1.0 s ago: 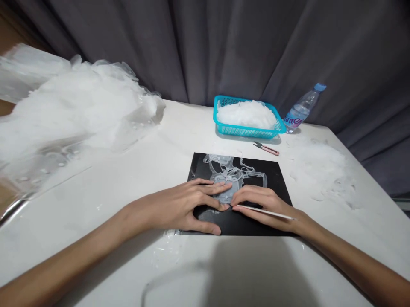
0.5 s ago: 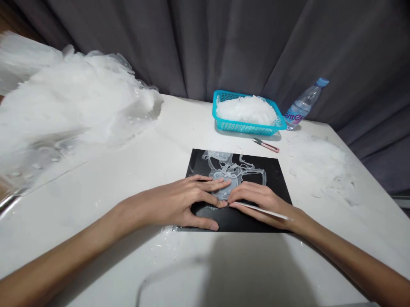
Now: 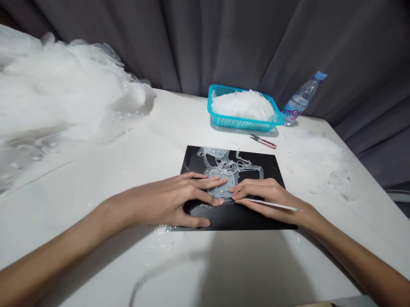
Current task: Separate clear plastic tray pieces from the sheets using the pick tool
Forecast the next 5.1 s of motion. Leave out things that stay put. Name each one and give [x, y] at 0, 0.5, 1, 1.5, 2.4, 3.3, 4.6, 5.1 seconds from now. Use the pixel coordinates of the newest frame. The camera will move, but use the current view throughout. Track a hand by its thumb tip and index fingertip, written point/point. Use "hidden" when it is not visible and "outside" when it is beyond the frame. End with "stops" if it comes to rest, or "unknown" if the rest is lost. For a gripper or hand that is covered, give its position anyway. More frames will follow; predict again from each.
white flat pick tool: [266, 203] [260, 210] [261, 227] [258, 173] [228, 213] [236, 230] [239, 179] [236, 174]
clear plastic cut-out sheet frame: [231, 166] [231, 166] [231, 166] [219, 166] [226, 163] [226, 164] [226, 173] [226, 170]
small clear plastic tray piece: [221, 186] [221, 186] [221, 186] [215, 174] [208, 180] [210, 203] [213, 199] [226, 195]
left hand: [208, 226]/[224, 205] [207, 226]/[224, 204] [205, 225]/[222, 205] [206, 219]/[221, 203] [218, 183]/[209, 191] [221, 184]/[220, 178] [221, 196]/[209, 189] [221, 206]/[225, 210]
right hand: [241, 202]/[234, 205] [235, 203]/[229, 204] [229, 202]/[219, 197] [229, 172]/[223, 176] [215, 192]/[213, 189] [214, 202]/[216, 199] [218, 185]/[226, 192] [236, 163]/[238, 169]

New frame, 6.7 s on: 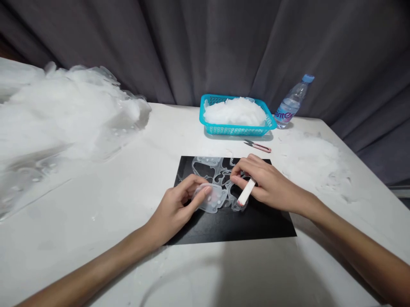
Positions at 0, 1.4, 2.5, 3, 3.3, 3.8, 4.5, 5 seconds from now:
white flat pick tool: [247, 191] [238, 216] [238, 202] [256, 185] [282, 162] [325, 123] [330, 149] [301, 161]
clear plastic cut-out sheet frame: [222, 176] [219, 175] [217, 175] [227, 169] hidden hidden hidden hidden
small clear plastic tray piece: [210, 197] [209, 209] [209, 207] [208, 206] [207, 204] [206, 191] hidden hidden
left hand: [210, 189]/[207, 192] [222, 204]/[216, 201] [217, 210]/[222, 210] [216, 211]/[217, 208] [214, 205]/[214, 203] [214, 183]/[212, 188] [111, 131]/[102, 124] [92, 121]/[83, 121]
right hand: [234, 180]/[236, 182] [227, 196]/[227, 199] [229, 192]/[228, 185] [246, 171]/[247, 173] unknown

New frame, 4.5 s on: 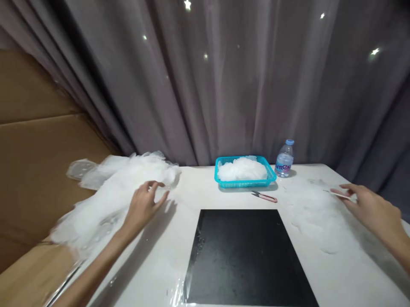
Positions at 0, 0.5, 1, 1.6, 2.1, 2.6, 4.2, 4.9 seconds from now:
white flat pick tool: [341, 195] [312, 210] [300, 222] [228, 209] [254, 190] [336, 221] [266, 192] [274, 205]
clear plastic sheet of molded trays: hidden [150, 179] [144, 189] [189, 202] [222, 205] [222, 233] [230, 255] [232, 257]
left hand: [166, 193]/[161, 188] [156, 186]/[150, 185] [134, 175]/[135, 177] [170, 165]/[155, 177] [201, 191]/[209, 185] [204, 200]/[222, 196] [212, 207]/[205, 194] [218, 204]/[216, 197]
right hand: [336, 189]/[339, 189] [310, 199]/[310, 199] [293, 207]/[294, 207] [217, 208]/[216, 190] [228, 187]/[246, 191] [252, 188]/[280, 204] [264, 195]/[267, 195] [270, 199]/[272, 196]

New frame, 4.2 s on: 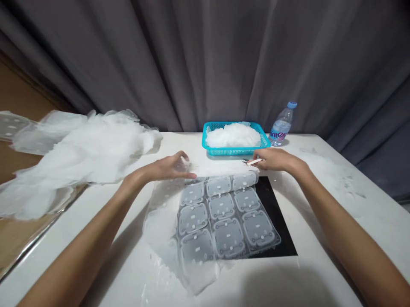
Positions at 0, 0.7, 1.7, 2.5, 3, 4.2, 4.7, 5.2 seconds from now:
white flat pick tool: [255, 161] [261, 174] stops
pink-handled thread snips: [249, 162] [249, 162] [217, 193] [217, 187] [220, 183] [221, 183] [223, 186] [220, 175]
clear plastic sheet of molded trays: [215, 220] [216, 222] [209, 217] [207, 218] [207, 213] stops
left hand: [195, 177]/[187, 164] [202, 174]/[200, 166] [206, 172]/[208, 154] [209, 174]/[210, 153] [212, 174]/[212, 150] [208, 168]/[207, 145] [208, 170]/[208, 144] [208, 172]/[211, 137]
right hand: [252, 164]/[255, 164] [258, 168]/[260, 166] [214, 181]/[216, 203] [218, 180]/[214, 197] [220, 175]/[217, 192] [223, 178]/[218, 198] [223, 177]/[218, 198] [221, 165]/[214, 186]

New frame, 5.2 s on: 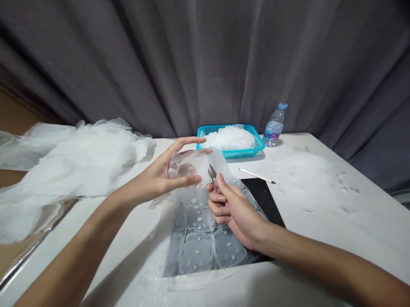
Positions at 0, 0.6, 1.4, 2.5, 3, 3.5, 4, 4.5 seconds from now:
pink-handled thread snips: [215, 181] [214, 171] [210, 170] [206, 167] [207, 172] [206, 173] [207, 180] [221, 183]
left hand: [203, 179]/[204, 142] [204, 178]/[204, 138] [201, 168]/[200, 136] [195, 170]/[196, 146] [196, 169]/[197, 146] [197, 175]/[194, 140] [197, 175]/[196, 142] [201, 176]/[202, 143]
right hand: [216, 171]/[210, 192] [211, 163]/[212, 182] [206, 158]/[209, 177] [204, 160]/[206, 176] [206, 167]/[209, 183] [202, 168]/[209, 184] [203, 173]/[210, 190] unknown

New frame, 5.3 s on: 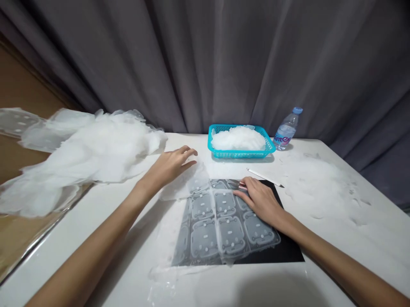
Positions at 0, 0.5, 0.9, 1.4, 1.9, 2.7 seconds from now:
pink-handled thread snips: [243, 185] [249, 183] [250, 182] [226, 196] [224, 196] [220, 193]
left hand: [196, 160]/[197, 157] [214, 223]/[215, 182] [220, 217]/[220, 189] [212, 205]/[214, 187] [213, 206]/[212, 187] [211, 205]/[211, 188]
right hand: [236, 191]/[240, 189] [248, 187]/[252, 189] [248, 187]/[255, 187] [229, 202]/[228, 197] [229, 204]/[226, 197] [224, 202]/[221, 193]

